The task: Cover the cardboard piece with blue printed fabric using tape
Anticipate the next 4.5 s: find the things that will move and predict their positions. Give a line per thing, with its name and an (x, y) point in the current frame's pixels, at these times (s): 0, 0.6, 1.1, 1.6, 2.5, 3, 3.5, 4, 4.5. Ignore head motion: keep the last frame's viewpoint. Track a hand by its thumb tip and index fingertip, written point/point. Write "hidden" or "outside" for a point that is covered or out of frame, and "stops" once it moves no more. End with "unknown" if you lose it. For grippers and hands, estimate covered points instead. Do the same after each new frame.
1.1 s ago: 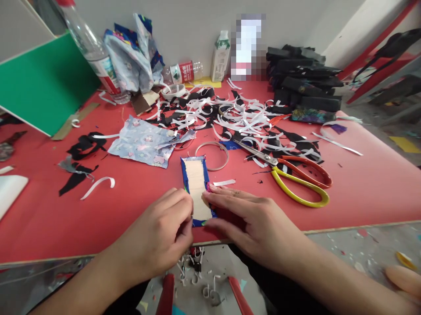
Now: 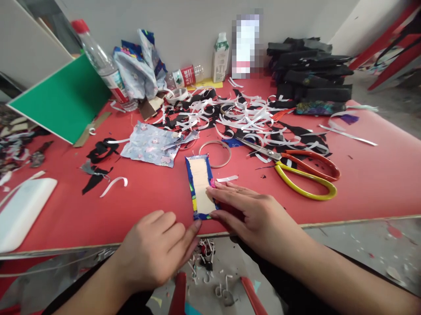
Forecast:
cardboard piece wrapped in blue printed fabric: (201, 186) (202, 185) (201, 185) (202, 187) (199, 177) (199, 177) (189, 177) (188, 178) (186, 183)
thin roll of double-sided tape: (214, 154) (214, 154) (214, 154) (214, 154) (214, 154) (214, 154) (219, 151) (233, 143) (233, 143)
left hand: (194, 234)/(201, 225) (196, 232)/(200, 221) (203, 235)/(207, 212) (205, 234)/(210, 212) (213, 239)/(208, 212) (214, 232)/(213, 200) (199, 236)/(183, 205) (199, 236)/(185, 203) (201, 239)/(189, 202)
right hand: (216, 207)/(205, 191) (210, 211)/(206, 189) (214, 203)/(204, 190) (221, 205)/(206, 193) (214, 203)/(203, 192) (215, 181)/(207, 171) (222, 164)/(221, 153) (200, 193)/(182, 183) (192, 190)/(174, 179)

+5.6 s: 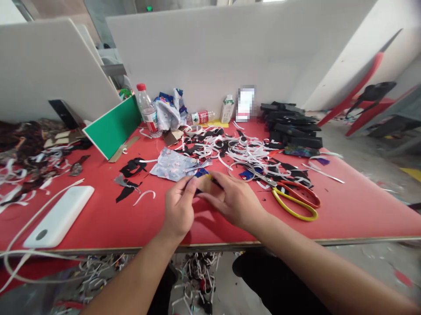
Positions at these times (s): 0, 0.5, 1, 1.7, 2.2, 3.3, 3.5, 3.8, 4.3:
cardboard piece wrapped in blue printed fabric: (210, 185) (231, 218) (234, 206) (218, 173) (227, 172) (223, 179) (221, 179) (220, 181) (224, 175)
scissors with yellow and red handles: (282, 191) (282, 191) (286, 188) (307, 174) (252, 202) (247, 206) (245, 207) (244, 208) (246, 205)
left hand: (198, 177)/(202, 183) (217, 185)/(225, 198) (218, 177)/(212, 191) (212, 185)/(213, 178) (223, 197)/(224, 191) (219, 191)/(226, 185) stops
right hand: (202, 191)/(206, 171) (227, 195)/(222, 183) (280, 189)/(280, 183) (304, 186)/(302, 177) (251, 212)/(249, 190) (247, 211)/(245, 201) (242, 211)/(248, 210) (242, 212)/(251, 217) (243, 212)/(246, 200)

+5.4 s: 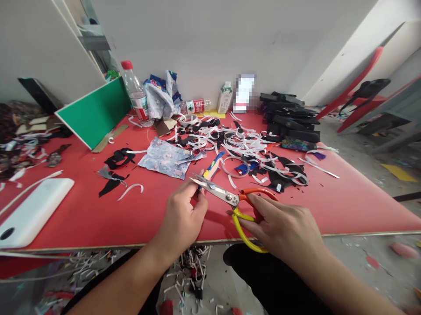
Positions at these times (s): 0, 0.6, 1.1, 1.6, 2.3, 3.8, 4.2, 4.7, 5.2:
cardboard piece wrapped in blue printed fabric: (210, 171) (220, 166) (213, 168) (207, 164) (231, 172) (227, 226) (229, 224) (231, 225) (208, 220)
scissors with yellow and red handles: (240, 206) (241, 201) (239, 205) (258, 188) (266, 188) stops
thin roll of double-sided tape: (234, 167) (234, 167) (234, 167) (234, 167) (234, 167) (234, 167) (234, 167) (234, 167) (227, 159)
left hand: (200, 192)/(207, 194) (211, 189)/(215, 182) (211, 190)/(214, 183) (206, 185)/(202, 178) (227, 198)/(231, 195) (221, 190)/(219, 197) (224, 191)/(216, 196) (226, 195)/(217, 200) (206, 177)/(199, 187)
right hand: (240, 213)/(247, 203) (239, 205)/(243, 194) (239, 207)/(246, 199) (253, 190)/(259, 190) (226, 201)/(213, 191) (226, 201)/(230, 205) (232, 196)/(230, 201) (235, 201)/(237, 203) (220, 158)/(227, 162)

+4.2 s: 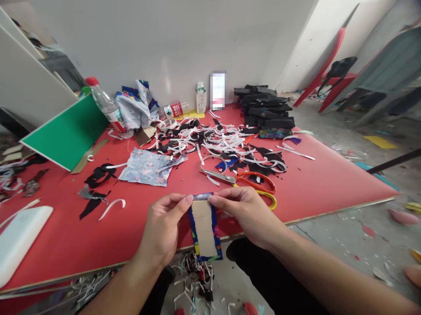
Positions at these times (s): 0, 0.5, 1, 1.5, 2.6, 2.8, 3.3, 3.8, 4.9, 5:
cardboard piece wrapped in blue printed fabric: (205, 227) (204, 230) (186, 227) (179, 223) (192, 218) (192, 216) (202, 223) (205, 226) (198, 224) (199, 224)
thin roll of double-sided tape: (213, 164) (213, 164) (206, 160) (198, 149) (212, 227) (206, 221) (215, 217) (217, 220) (225, 211) (226, 210)
left hand: (196, 196)/(192, 201) (195, 201)/(193, 205) (179, 185)/(178, 194) (167, 184)/(167, 195) (180, 185)/(180, 198) (181, 184)/(184, 193) (195, 198)/(196, 194) (198, 205)/(201, 197) (185, 198)/(189, 206) (186, 200)/(188, 206)
right hand: (205, 199)/(207, 203) (206, 205)/(213, 205) (200, 160)/(207, 163) (191, 138)/(189, 138) (192, 200)/(200, 215) (201, 190)/(202, 211) (198, 198)/(191, 196) (198, 199)/(196, 200) (205, 193)/(208, 184) (205, 192)/(208, 185)

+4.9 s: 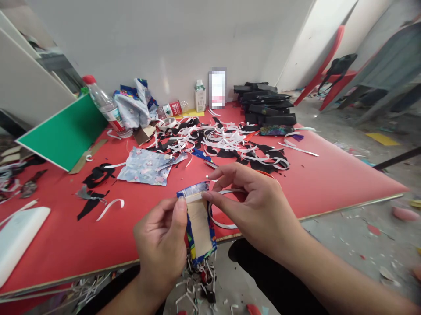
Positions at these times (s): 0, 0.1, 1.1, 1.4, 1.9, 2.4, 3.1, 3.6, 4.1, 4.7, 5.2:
cardboard piece wrapped in blue printed fabric: (199, 223) (200, 223) (199, 231) (206, 234) (214, 257) (204, 243) (185, 226) (201, 245) (198, 256) (210, 204) (208, 218)
thin roll of double-sided tape: (227, 209) (228, 208) (230, 207) (228, 204) (226, 211) (232, 197) (210, 167) (204, 178) stops
left hand: (185, 196)/(189, 204) (185, 197)/(188, 204) (203, 204)/(201, 209) (205, 206)/(202, 223) (208, 208)/(204, 220) (199, 197)/(193, 204) (183, 188)/(183, 199) (184, 200)/(195, 222) (171, 204)/(192, 234) (204, 200)/(200, 205) (190, 197)/(192, 222)
right hand: (205, 191)/(208, 181) (205, 190)/(208, 182) (210, 203)/(206, 202) (208, 208)/(208, 209) (211, 203)/(212, 215) (223, 177)/(224, 146) (199, 182)/(203, 181) (197, 191)/(213, 220) (200, 196)/(210, 226) (206, 181)/(208, 196) (197, 202)/(195, 206)

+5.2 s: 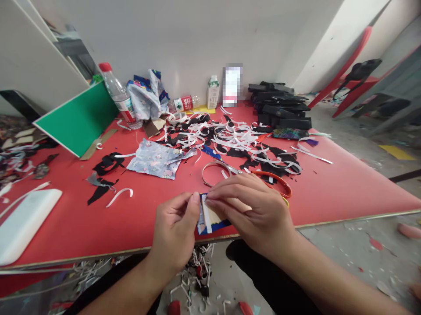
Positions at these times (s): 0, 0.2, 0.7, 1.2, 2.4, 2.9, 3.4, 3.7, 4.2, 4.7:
cardboard piece wrapped in blue printed fabric: (220, 214) (217, 215) (211, 225) (212, 175) (216, 170) (221, 170) (222, 170) (213, 177) (204, 200) (206, 206)
left hand: (204, 191)/(202, 216) (197, 193)/(199, 218) (192, 200)/(188, 236) (197, 192)/(211, 201) (201, 205)/(220, 200) (201, 206)/(220, 198) (204, 207)/(223, 201) (188, 188)/(203, 195) (178, 181)/(180, 201) (186, 180)/(186, 185)
right hand: (210, 197)/(209, 201) (208, 207)/(203, 207) (204, 212)/(199, 214) (211, 196)/(205, 195) (210, 202)/(209, 205) (211, 203)/(212, 207) (215, 200)/(214, 209) (214, 202)/(216, 209) (221, 194)/(223, 173) (206, 198)/(209, 215)

